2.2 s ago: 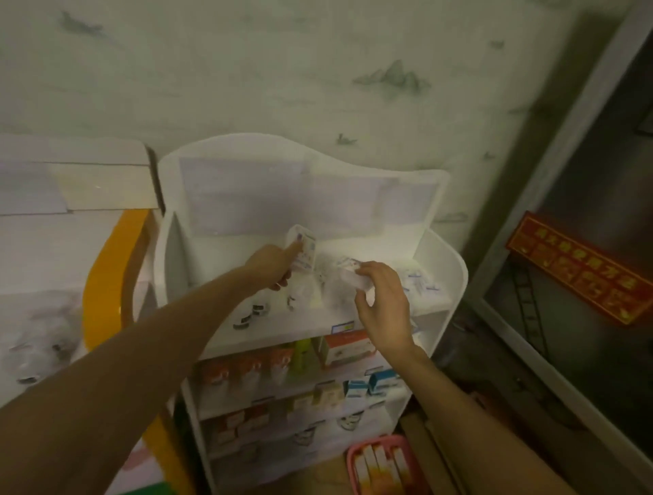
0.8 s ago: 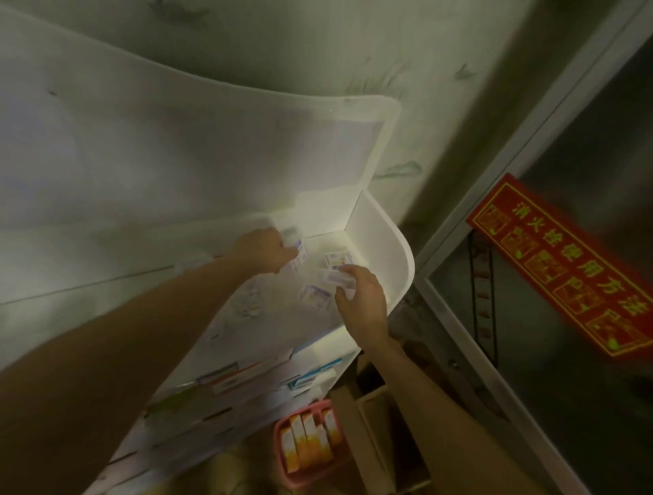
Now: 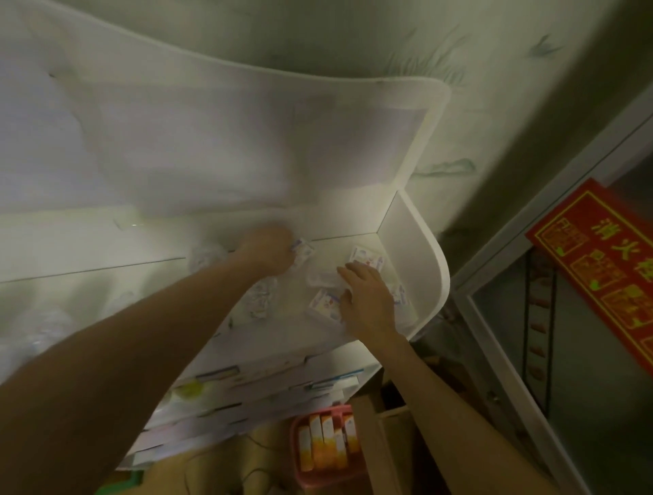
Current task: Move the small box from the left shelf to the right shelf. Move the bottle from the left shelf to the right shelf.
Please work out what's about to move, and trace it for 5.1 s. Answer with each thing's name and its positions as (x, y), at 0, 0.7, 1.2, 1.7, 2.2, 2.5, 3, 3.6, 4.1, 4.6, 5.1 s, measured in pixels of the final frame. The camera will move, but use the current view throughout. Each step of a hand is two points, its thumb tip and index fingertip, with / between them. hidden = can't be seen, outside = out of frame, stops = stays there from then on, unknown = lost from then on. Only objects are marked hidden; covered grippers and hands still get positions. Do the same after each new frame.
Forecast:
clear bottle with black label: hidden hidden hidden hidden outside outside outside hidden outside (224, 280) (13, 283)
clear bottle with black label: hidden hidden hidden hidden outside outside outside outside (83, 345) (299, 307) (131, 303)
left hand: (296, 245)/(284, 240) (157, 218)/(159, 190) unknown
right hand: (346, 294)/(340, 272) (259, 234)/(263, 208) outside unknown

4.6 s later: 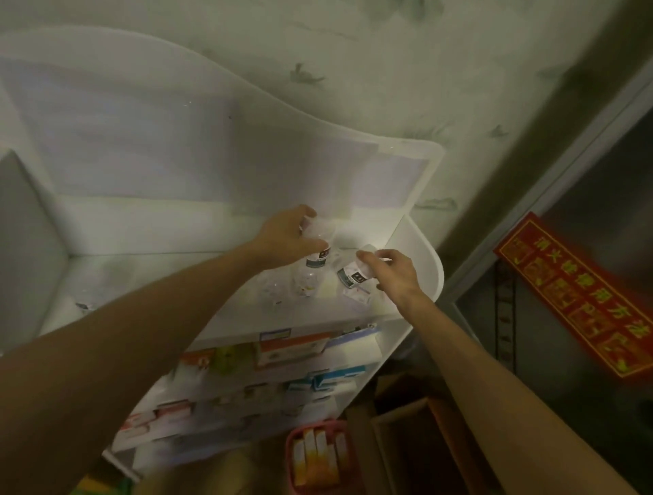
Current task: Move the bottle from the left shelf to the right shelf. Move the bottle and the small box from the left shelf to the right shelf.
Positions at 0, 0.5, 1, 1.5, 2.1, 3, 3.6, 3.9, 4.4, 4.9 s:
clear bottle with black label: (317, 245) (198, 232) (80, 240) (103, 249) stops
clear bottle with black label: (358, 269) (256, 256) (151, 235) (138, 260) stops
left hand: (325, 246)/(314, 217) (206, 242)/(186, 211) (87, 247)/(74, 214) (103, 256)/(94, 227) (71, 179)/(74, 143) outside outside outside outside outside
right hand: (357, 251)/(370, 256) (255, 236)/(272, 232) (137, 230)/(170, 210) (118, 264)/(153, 243) (99, 201)/(112, 181) outside outside outside outside outside

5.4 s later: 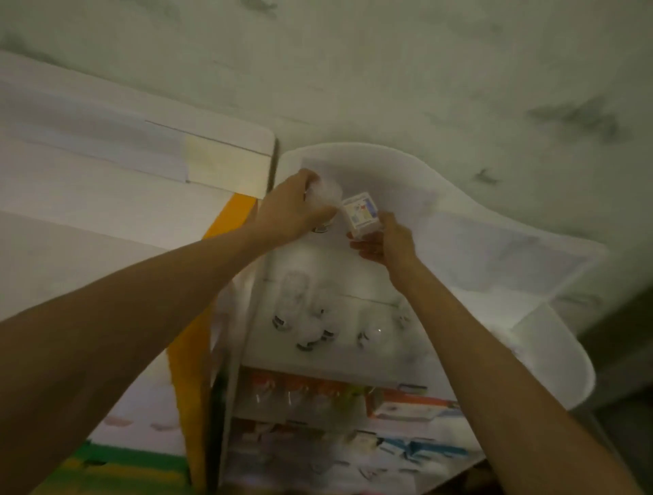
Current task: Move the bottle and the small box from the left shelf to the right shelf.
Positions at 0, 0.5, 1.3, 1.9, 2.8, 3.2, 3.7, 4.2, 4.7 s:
small white and blue box: (491, 370) (491, 370) (491, 370) hidden hidden (507, 371) (522, 375) (525, 378) (524, 381)
small white and blue box: (360, 213) (439, 314) (426, 305) (482, 338) (484, 348) stops
clear bottle with black label: (323, 202) (391, 301) (340, 311) (339, 308) stops
left hand: (339, 207)/(321, 183) (410, 307)/(393, 277) (359, 317)/(352, 291) (442, 310)/(442, 297) (470, 326)/(459, 314) (480, 354)/(469, 327) (484, 337)/(472, 325) (515, 381)/(513, 354) (514, 390)/(513, 367)
right hand: (379, 215)/(359, 224) (454, 319)/(446, 325) (439, 307)/(434, 313) (490, 335)/(495, 345) (481, 351)/(479, 352) (497, 375)/(498, 364) (511, 375)/(516, 359) (525, 390)/(528, 376) (553, 396)/(548, 372)

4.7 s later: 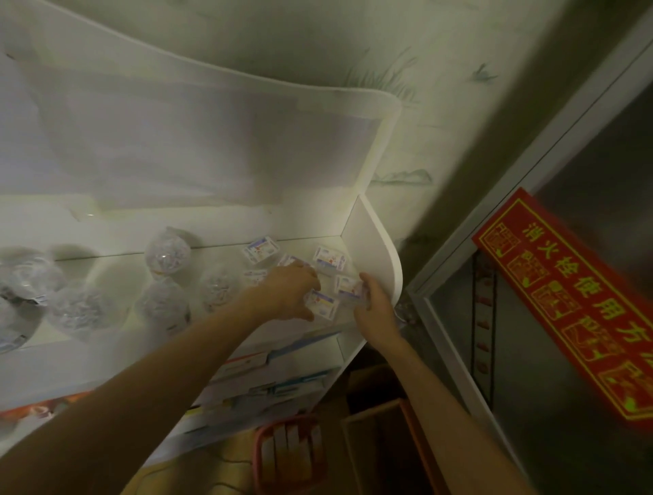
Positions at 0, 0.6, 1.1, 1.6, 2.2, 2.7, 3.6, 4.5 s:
small white and blue box: (330, 259) (330, 259) (330, 259) (330, 259) (330, 259) (337, 246) (324, 244) (343, 271)
small white and blue box: (350, 288) (346, 288) (344, 297) (345, 302) (344, 285) (343, 272) (344, 269) hidden
small white and blue box: (322, 304) (315, 300) (310, 297) (317, 288) (325, 273) hidden hidden (314, 300)
left hand: (316, 317)/(321, 287) (305, 309)/(321, 283) (309, 313)/(320, 287) (309, 301)/(326, 281) (314, 284)/(323, 268) (324, 253)/(331, 230) (324, 255)/(312, 233) (314, 308)/(294, 260)
right hand: (362, 308)/(357, 282) (351, 310)/(349, 287) (358, 314)/(347, 297) (343, 320)/(345, 300) (311, 301)/(322, 274) (330, 295)/(337, 273) (330, 297)/(339, 266) (343, 287)/(344, 264)

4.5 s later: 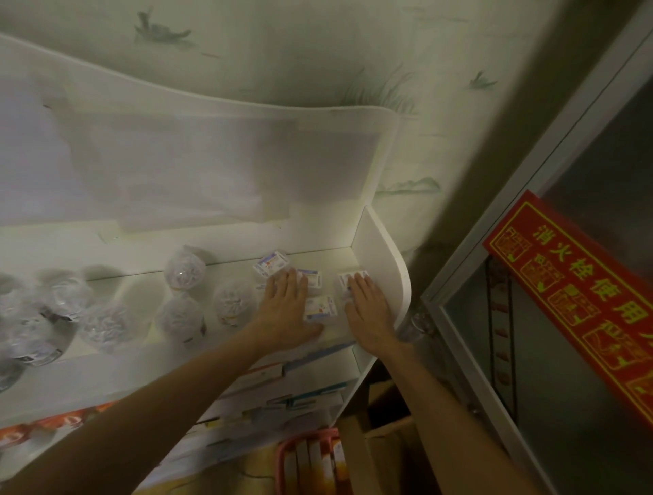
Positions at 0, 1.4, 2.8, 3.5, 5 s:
small white and blue box: (309, 280) (307, 276) (315, 285) (326, 286) (320, 287)
left hand: (323, 319)/(304, 272) (313, 284)/(301, 265) (320, 295)/(312, 274) (328, 317)/(319, 279) (274, 325)/(285, 273)
right hand: (352, 298)/(353, 275) (334, 307)/(351, 277) (334, 306)/(351, 276) (340, 304)/(351, 277) (342, 304)/(351, 276)

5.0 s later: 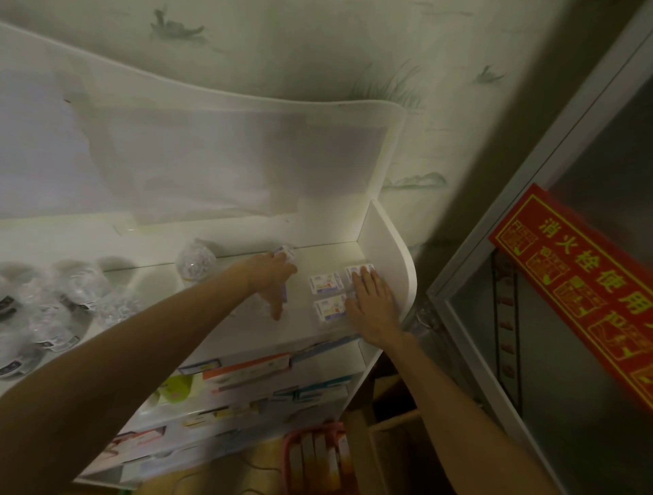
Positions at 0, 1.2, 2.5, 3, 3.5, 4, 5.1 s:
small white and blue box: (285, 254) (289, 251) (296, 250) (321, 256) (319, 254) (318, 254) (359, 253)
left hand: (282, 316)/(292, 266) (327, 316)/(327, 279) (316, 273)/(300, 250) (328, 263)/(323, 247) (328, 268)/(323, 250) (315, 273)/(324, 256) (354, 264)/(355, 245)

